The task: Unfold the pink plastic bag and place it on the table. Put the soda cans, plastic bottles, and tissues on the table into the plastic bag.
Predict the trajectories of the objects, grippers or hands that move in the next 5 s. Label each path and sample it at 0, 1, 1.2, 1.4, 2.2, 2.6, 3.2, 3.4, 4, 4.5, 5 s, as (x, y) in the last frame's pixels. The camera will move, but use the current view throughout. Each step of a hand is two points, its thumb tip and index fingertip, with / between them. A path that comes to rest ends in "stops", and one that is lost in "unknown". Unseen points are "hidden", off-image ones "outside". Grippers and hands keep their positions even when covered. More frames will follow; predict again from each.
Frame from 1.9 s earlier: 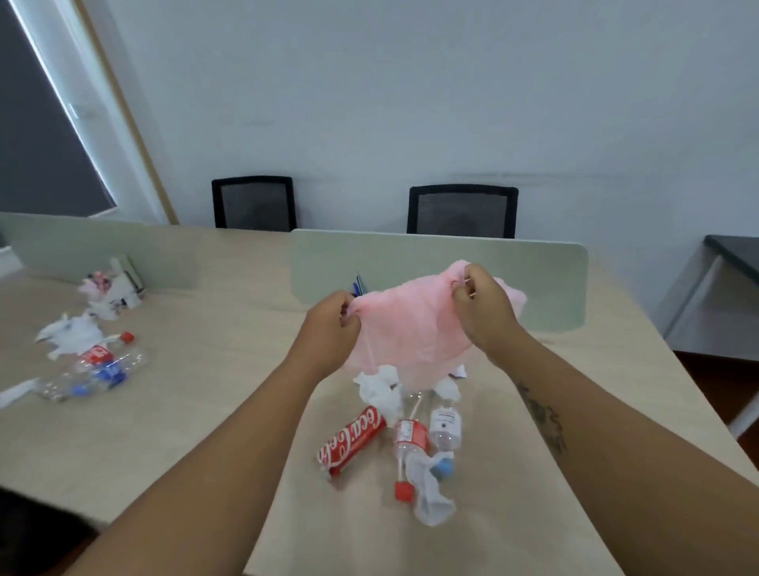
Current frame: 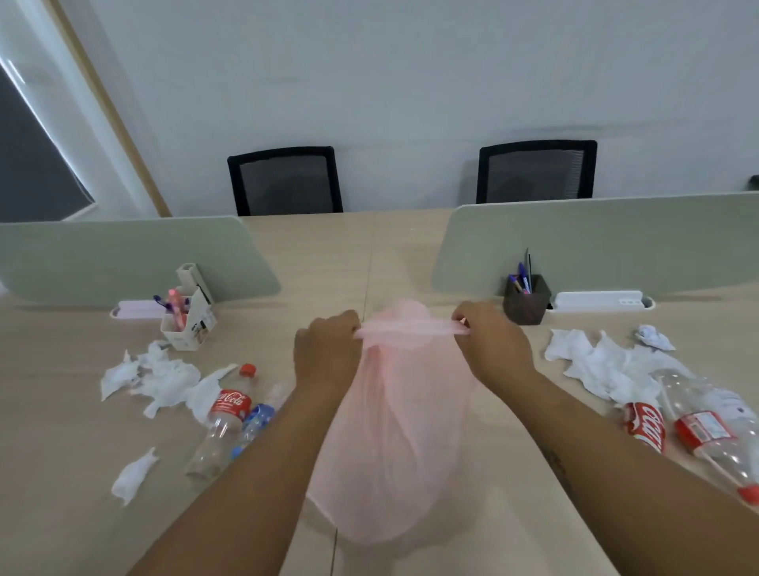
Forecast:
pink plastic bag: (394, 422) (413, 381) (457, 385) (491, 397) (475, 393) (464, 409) (492, 399) (494, 399) (474, 388) (454, 383) (453, 381)
red Coca-Cola can: (644, 428) (644, 428) (644, 428) (644, 428) (482, 416) (466, 419) stops
clear bottle with red cap and label: (702, 430) (702, 430) (702, 430) (702, 430) (702, 430) (702, 430) (702, 430) (706, 423) (507, 401) (493, 398) (493, 398)
long white tissue: hidden outside outside outside outside outside outside outside (591, 439) (539, 407) (489, 374)
left hand: (349, 334)/(349, 331) (446, 351)/(436, 290) (436, 326)/(440, 312) (468, 339)/(462, 331) (475, 326)/(461, 351) (465, 341)/(460, 358) (510, 345)/(497, 362) (511, 342)/(499, 360) (479, 327)/(469, 348) (474, 338)/(464, 358) (475, 333)/(468, 353)
right hand: (465, 332)/(457, 322) (511, 332)/(500, 327) (565, 349)/(550, 345) (584, 390)/(588, 384) (482, 449)/(486, 403) (483, 441)/(491, 407) (714, 461)/(731, 425) (711, 461)/(731, 419) (527, 443)/(524, 395) (517, 466)/(543, 418) (481, 396)/(473, 376)

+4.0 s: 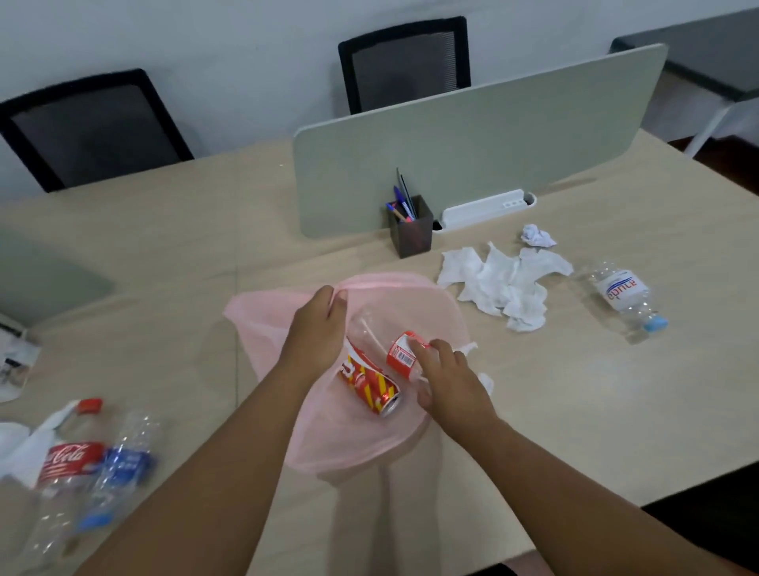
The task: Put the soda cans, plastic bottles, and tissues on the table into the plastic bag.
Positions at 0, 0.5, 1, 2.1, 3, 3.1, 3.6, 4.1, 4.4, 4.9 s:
pink plastic bag: (350, 362) (325, 363) (321, 364) (367, 336) (351, 331) (352, 331) (351, 337) (321, 352) (335, 345) (348, 329)
small water bottle with white label: (623, 291) (623, 291) (623, 291) (534, 289) (390, 313) stops
long white tissue: (480, 374) (431, 351) (364, 341) hidden hidden hidden (342, 352) stops
bunch of white tissues: (515, 285) (515, 285) (515, 285) (515, 285) (515, 285) (513, 276) (424, 299) (320, 359) (361, 355) (361, 355)
flat white tissue: (459, 266) (459, 266) (459, 266) (459, 266) (459, 266) (459, 266) (459, 266) (459, 266) (459, 266) (450, 285)
left hand: (341, 289)/(337, 316) (338, 304)/(332, 330) (336, 298)/(332, 326) (383, 267)/(381, 290) (364, 271)/(362, 292) (366, 273)/(364, 294) (346, 260)/(347, 283) (277, 279)/(278, 305) (323, 266)/(323, 290) (341, 262)/(341, 281)
right hand: (425, 392)/(414, 343) (419, 417)/(439, 357) (363, 365)/(352, 343) (536, 320)/(549, 271) (472, 309)/(488, 269) (483, 308)/(499, 282) (444, 306)/(440, 303) (332, 379)/(314, 339) (425, 304)/(432, 289) (455, 292)/(459, 286)

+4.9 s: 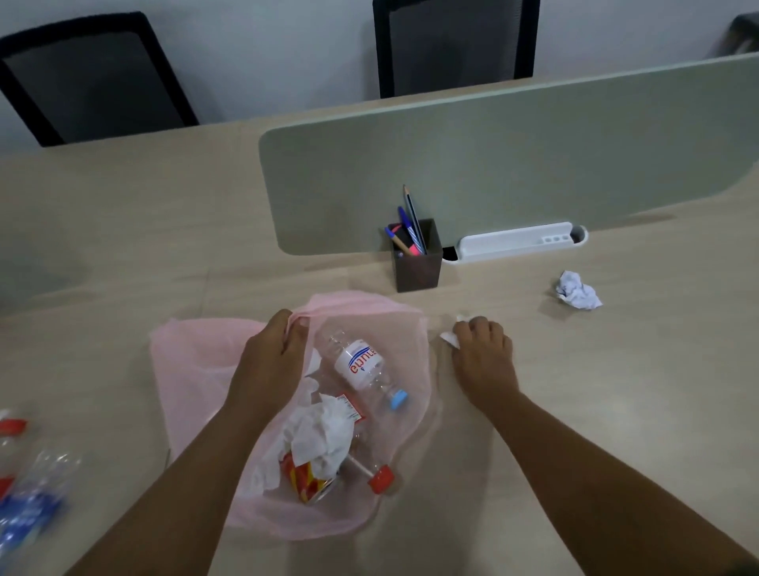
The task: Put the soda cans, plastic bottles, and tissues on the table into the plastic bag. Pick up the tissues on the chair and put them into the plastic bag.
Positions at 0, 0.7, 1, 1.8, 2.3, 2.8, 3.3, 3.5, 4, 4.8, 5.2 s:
pink plastic bag: (294, 410) (253, 431) (290, 413) (327, 394) (238, 429) (374, 438) (478, 455) (474, 457) (479, 424) (660, 483) (757, 476)
flat white tissue: (454, 335) (303, 385) (347, 381) (347, 381) (347, 381) hidden hidden hidden hidden hidden hidden
crumpled white paper ball: (578, 291) (578, 291) (578, 291) (470, 350) hidden hidden hidden hidden hidden hidden hidden
left hand: (300, 316)/(299, 339) (228, 317)/(230, 348) (315, 307)/(298, 337) (339, 277)/(332, 303) (214, 302)/(202, 340) (347, 373)/(339, 386) (543, 528)/(524, 522) (549, 571)/(538, 561) (529, 553)/(540, 548) outside/(717, 556) outside
right hand: (456, 350)/(463, 341) (285, 430)/(288, 370) (445, 369)/(461, 331) (469, 355)/(467, 354) (361, 372)/(386, 336) (635, 424)/(613, 419) outside outside outside outside outside

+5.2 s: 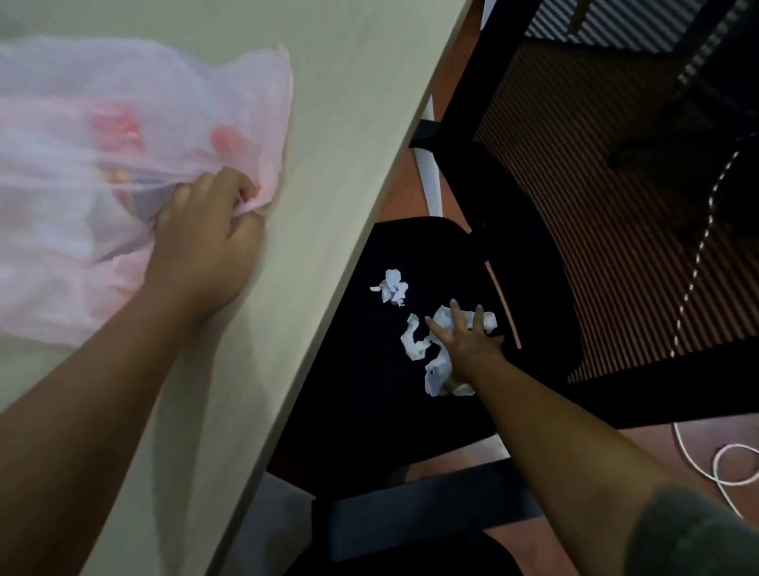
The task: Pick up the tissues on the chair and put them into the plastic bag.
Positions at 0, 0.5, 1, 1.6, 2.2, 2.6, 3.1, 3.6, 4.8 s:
pink plastic bag: (119, 184) (102, 185) outside outside (58, 177) (126, 171) (14, 165) outside hidden
crumpled white tissues: (448, 347) (435, 345) (381, 120) (92, 266) stops
small crumpled white paper: (390, 286) (390, 286) (390, 286) (390, 286) (390, 286) (390, 286) (433, 238) (14, 130) hidden
left hand: (244, 212)/(244, 194) (240, 211)/(243, 200) outside outside (217, 241)/(220, 241) (228, 229)/(230, 227) (202, 204)/(210, 207) outside unknown
right hand: (441, 394)/(429, 316) (464, 395)/(460, 377) (411, 158)/(395, 154) (132, 201)/(119, 122) (412, 308)/(414, 259) (397, 308)/(381, 287) (432, 261)/(425, 243) (30, 170)/outside outside

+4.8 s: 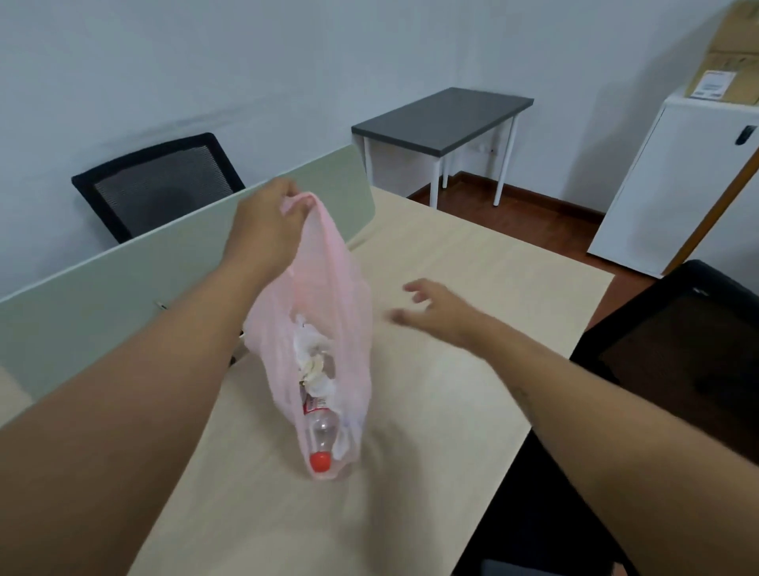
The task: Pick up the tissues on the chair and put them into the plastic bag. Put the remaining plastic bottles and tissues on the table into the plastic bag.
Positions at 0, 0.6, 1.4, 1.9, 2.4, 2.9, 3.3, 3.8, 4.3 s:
pink plastic bag: (314, 338) (288, 331) (390, 291) (474, 345) (489, 378) (453, 414) (393, 433) (354, 464) (166, 512)
black mesh office chair: (676, 368) (676, 368) (676, 368) outside (749, 420) (674, 409) (635, 433) (586, 447) (586, 447)
left hand: (308, 193)/(299, 204) (251, 193)/(244, 206) (275, 146)/(269, 177) (443, 172)/(422, 198) (454, 213)/(428, 234) (386, 231)/(371, 252) (313, 247)/(304, 271) (281, 276)/(268, 295) outside
right hand: (389, 314)/(406, 290) (374, 378)/(375, 375) (542, 239)/(526, 243) outside outside (628, 485)/(649, 530) (566, 514)/(587, 566) (328, 521)/(406, 416) (300, 399)/(293, 403)

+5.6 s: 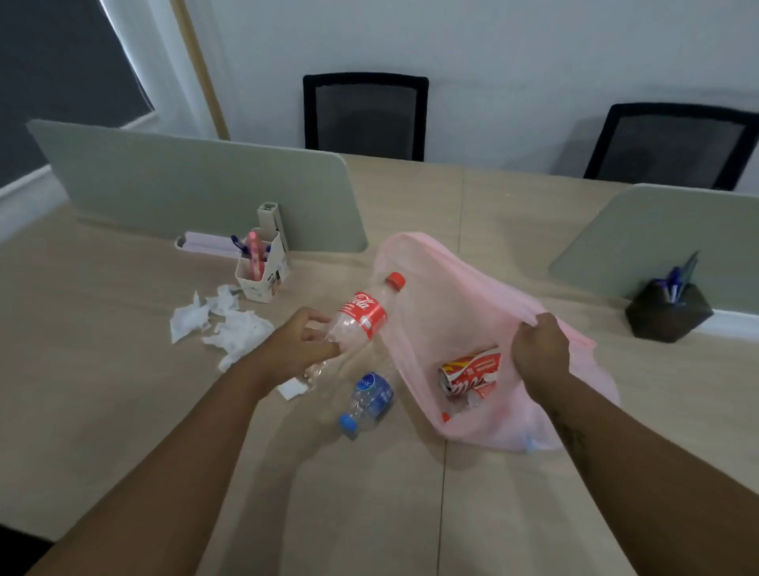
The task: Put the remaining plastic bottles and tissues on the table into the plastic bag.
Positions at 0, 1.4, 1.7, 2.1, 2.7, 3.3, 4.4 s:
pink plastic bag: (480, 350) (500, 350) (496, 346) (476, 349) (469, 353) (496, 353) (419, 335)
clear Coca-Cola bottle with red cap: (358, 318) hidden (425, 307) (425, 307) (425, 307) (425, 307) hidden
small bottle with blue label: (370, 398) (459, 329) (438, 335) (438, 335) (438, 335) (438, 335) hidden
small twisted white tissue: hidden (222, 430) (222, 430) (210, 430) (264, 333) (460, 321) hidden
wide white tissue: (292, 387) (292, 387) (292, 387) (292, 387) (283, 351) (465, 325) hidden
left hand: (345, 344)/(331, 323) (487, 332)/(460, 303) (376, 354)/(347, 313) (214, 438)/(190, 439) (301, 360)/(282, 352) (466, 330)/(461, 324) (262, 327)/(226, 291)
right hand: (529, 323)/(524, 324) (545, 334)/(537, 329) (503, 330)/(495, 328) (399, 359)/(396, 364) (452, 355)/(448, 354) (552, 339)/(554, 329) (359, 347)/(357, 334)

